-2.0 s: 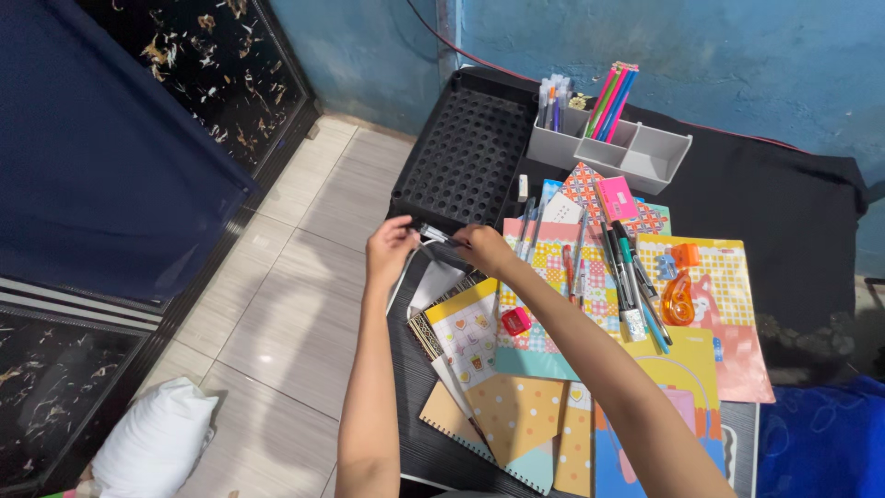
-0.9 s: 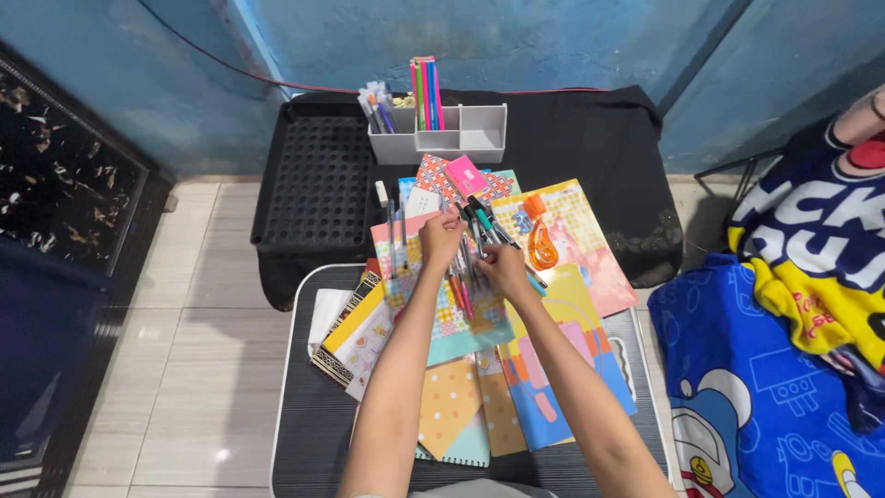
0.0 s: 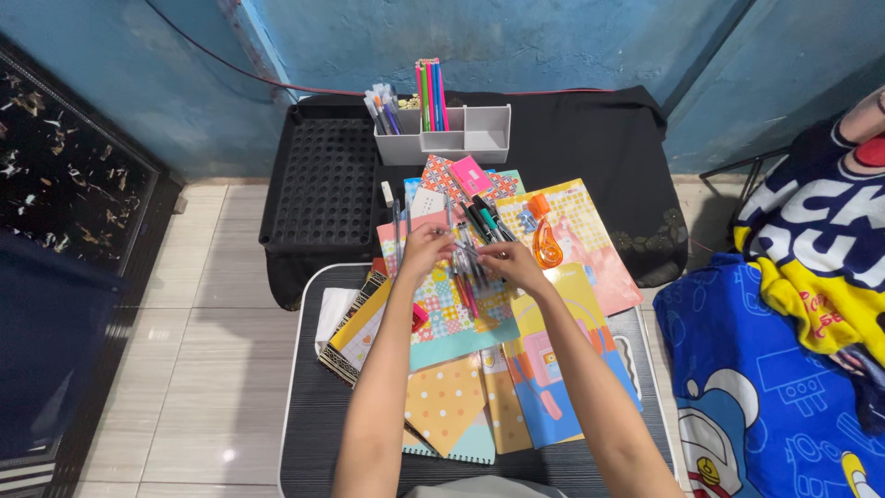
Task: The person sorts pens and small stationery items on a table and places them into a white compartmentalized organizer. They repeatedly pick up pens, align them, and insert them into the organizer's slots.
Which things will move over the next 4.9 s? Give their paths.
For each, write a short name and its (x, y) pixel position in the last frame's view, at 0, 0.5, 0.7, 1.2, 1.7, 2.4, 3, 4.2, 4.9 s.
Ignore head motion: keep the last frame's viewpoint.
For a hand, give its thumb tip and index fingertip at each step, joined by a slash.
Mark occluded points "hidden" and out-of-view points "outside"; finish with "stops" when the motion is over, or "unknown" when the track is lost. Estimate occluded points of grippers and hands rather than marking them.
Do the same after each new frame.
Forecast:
clear gel pen with dark ink: (467, 249) (472, 246) (479, 248) (459, 230) (448, 252) (461, 244) (459, 240) (455, 239) (398, 116)
left hand: (451, 236)/(449, 230) (438, 255)/(437, 252) (457, 276)/(462, 265) (455, 270)/(455, 258) (436, 241)/(439, 229) (423, 242)/(427, 233) (419, 242)/(420, 230) (416, 231)/(414, 219) (394, 108)/(391, 87)
right hand: (481, 261)/(477, 253) (505, 234)/(503, 229) (503, 226)/(501, 221) (461, 250)/(460, 235) (469, 263)/(457, 255) (501, 242)/(497, 239) (510, 241)/(502, 239) (501, 249)/(497, 239) (404, 114)/(403, 104)

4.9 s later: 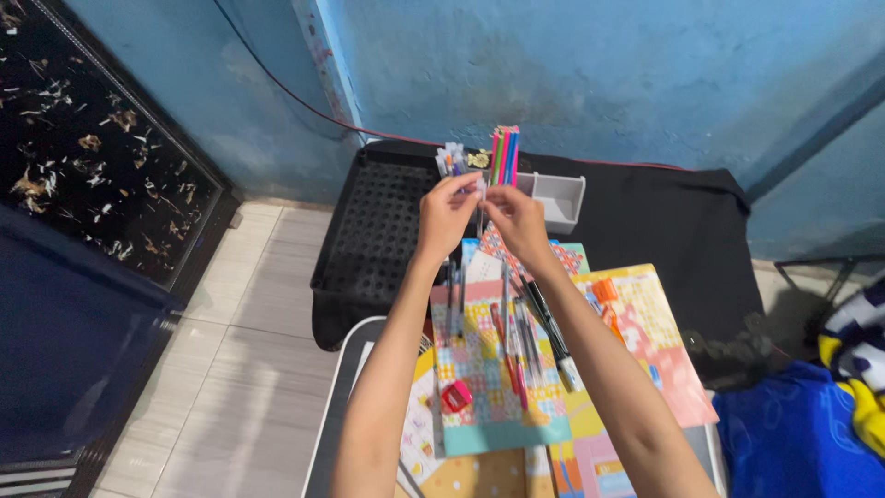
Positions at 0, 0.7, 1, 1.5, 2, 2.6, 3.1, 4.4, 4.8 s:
clear gel pen with dark ink: (480, 208) (464, 167) (463, 170) (456, 166) hidden hidden hidden hidden hidden
clear gel pen with black ink: (531, 340) (531, 340) (531, 340) (531, 340) (531, 340) (531, 340) (527, 346) (546, 330) (529, 334)
left hand: (476, 196)/(476, 175) (461, 185)/(460, 167) (461, 192)/(461, 172) (462, 221)/(463, 200) (473, 291)/(476, 276) (515, 340)/(523, 331) (519, 333)/(534, 323) (518, 351)/(522, 340) (512, 379)/(518, 367)
right hand: (485, 203)/(485, 192) (465, 175)/(468, 169) (469, 180)/(471, 173) (492, 213)/(495, 206) (516, 290)/(517, 284) (537, 364)/(538, 355) (538, 385)/(544, 372) (590, 336)/(592, 319) (558, 317)/(559, 301)

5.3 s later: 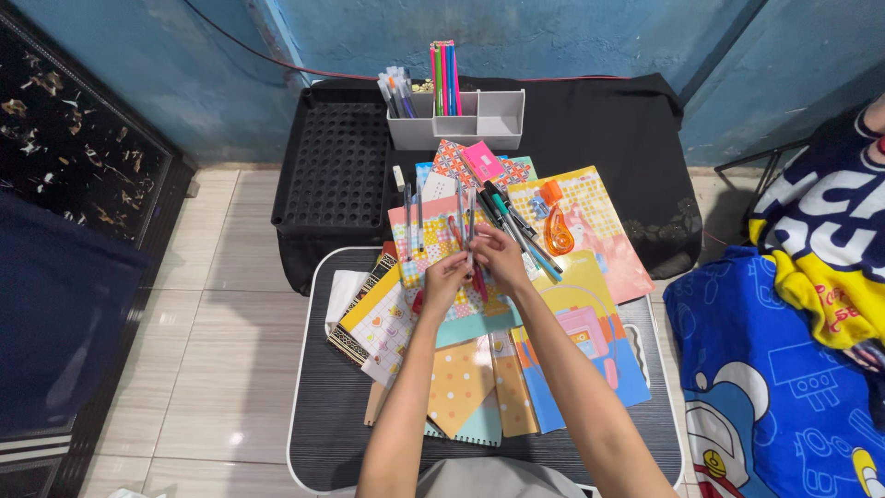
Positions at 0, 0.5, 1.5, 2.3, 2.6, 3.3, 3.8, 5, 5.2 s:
clear gel pen with black ink: (470, 227) (466, 230) (468, 241) (470, 241) (460, 242) (495, 229) (460, 197) (389, 75) (391, 75)
left hand: (468, 264)/(467, 253) (456, 249)/(459, 241) (434, 235)/(435, 231) (430, 235)/(430, 224) (440, 230)/(442, 218) (465, 254)/(474, 248) (442, 233)/(443, 220) (384, 105)/(382, 93) (384, 108)/(380, 95)
right hand: (476, 245)/(478, 228) (480, 251)/(478, 234) (510, 244)/(512, 236) (511, 244)/(513, 231) (485, 261)/(479, 250) (498, 230)/(494, 219) (468, 179)/(467, 171) (392, 86)/(398, 74) (396, 87)/(400, 76)

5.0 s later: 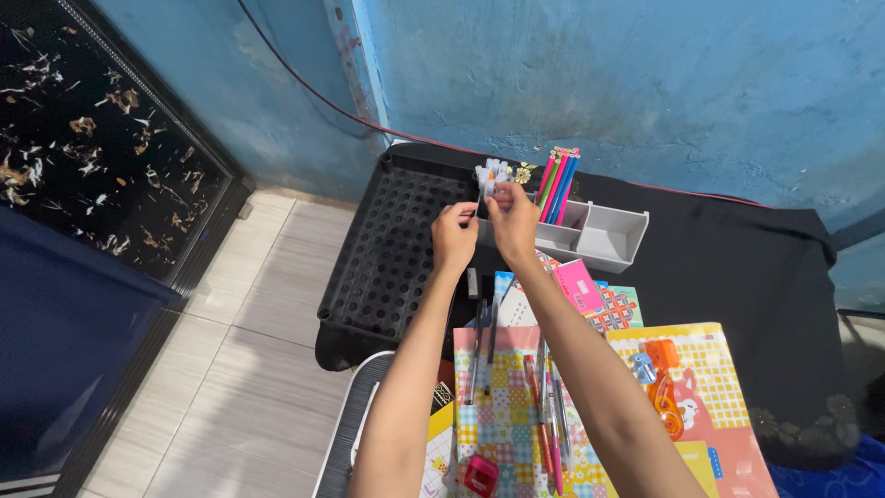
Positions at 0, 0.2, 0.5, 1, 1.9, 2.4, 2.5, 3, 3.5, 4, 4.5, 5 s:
clear gel pen with black ink: (559, 411) (559, 411) (559, 411) (559, 411) (559, 411) (550, 419) (550, 419) (574, 399) (591, 391) (565, 386) (552, 364) (521, 396)
left hand: (474, 218)/(475, 205) (475, 223)/(474, 208) (475, 242)/(474, 225) (494, 329)/(496, 311) (555, 396)/(562, 385) (550, 387)/(565, 375) (549, 387)/(566, 372) (562, 408)/(575, 400) (573, 442)/(578, 421) (540, 458)/(548, 439) (540, 448)/(540, 432) (514, 408)/(518, 396)
right hand: (489, 199)/(499, 187) (494, 203)/(501, 191) (513, 233)/(519, 223) (553, 329)/(555, 319) (578, 451)/(582, 441) (567, 483)/(579, 465) (573, 482)/(581, 465) (616, 465)/(624, 452) (665, 426)/(658, 410) (604, 400)/(603, 382) (559, 417)/(557, 395) (549, 459)/(536, 442)

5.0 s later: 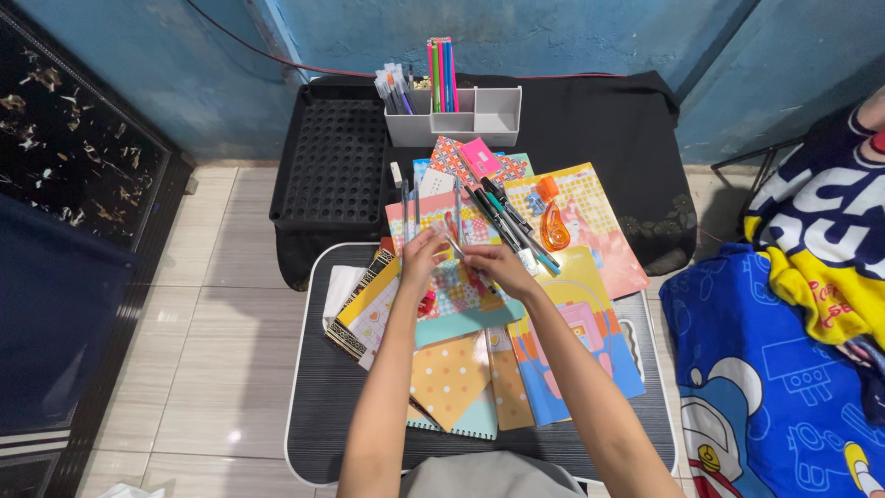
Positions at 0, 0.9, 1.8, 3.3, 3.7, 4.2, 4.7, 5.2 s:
clear gel pen with black ink: (455, 245) (468, 243) (459, 249) (480, 211) (435, 143) (399, 59) (391, 72) (394, 70)
left hand: (440, 235)/(444, 229) (430, 234)/(428, 225) (435, 225)/(430, 217) (458, 251)/(460, 238) (423, 181)/(422, 170) (383, 101)/(379, 86) (386, 111)/(383, 98) (388, 129)/(384, 113)
right hand: (470, 259)/(460, 253) (506, 251)/(502, 250) (484, 274)/(481, 267) (496, 197)/(493, 189) (448, 127)/(450, 117) (400, 54)/(404, 46) (396, 79)/(401, 71) (412, 94)/(416, 86)

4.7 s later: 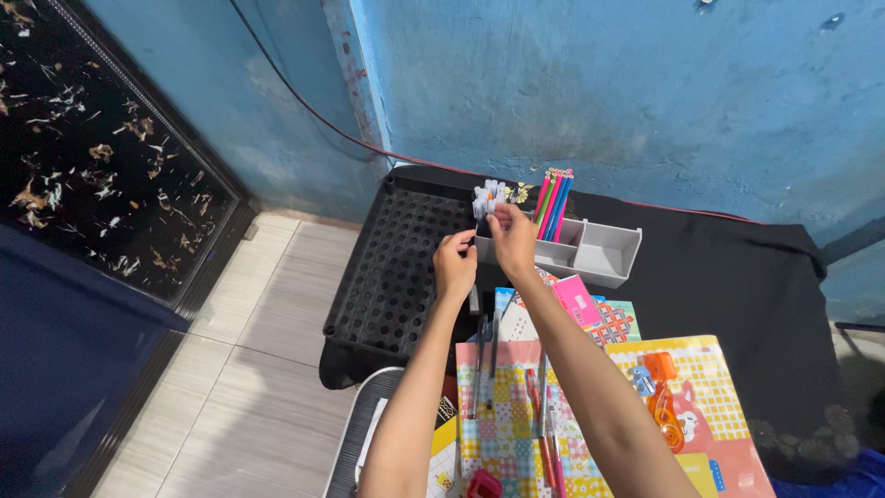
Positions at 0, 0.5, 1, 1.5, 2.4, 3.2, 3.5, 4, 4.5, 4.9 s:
clear ballpoint pen with black cap: (478, 367) (478, 367) (478, 367) (474, 359) (472, 367) (542, 404) (574, 417) (594, 430) (587, 432) (566, 423)
left hand: (472, 247)/(472, 232) (471, 270)/(470, 252) (475, 333)/(476, 314) (468, 330)/(472, 311) (469, 339)/(465, 311) (510, 393)/(499, 376) (536, 412)/(523, 396) (551, 424)/(544, 410) (554, 425)/(546, 416) (532, 417)/(524, 400)
right hand: (491, 216)/(498, 207) (508, 239)/(514, 231) (503, 305)/(509, 301) (476, 397)/(482, 388) (479, 434)/(485, 422) (595, 439)/(600, 422) (627, 440)/(631, 419) (597, 440)/(601, 422) (584, 441)/(589, 425) (596, 437)/(597, 424)

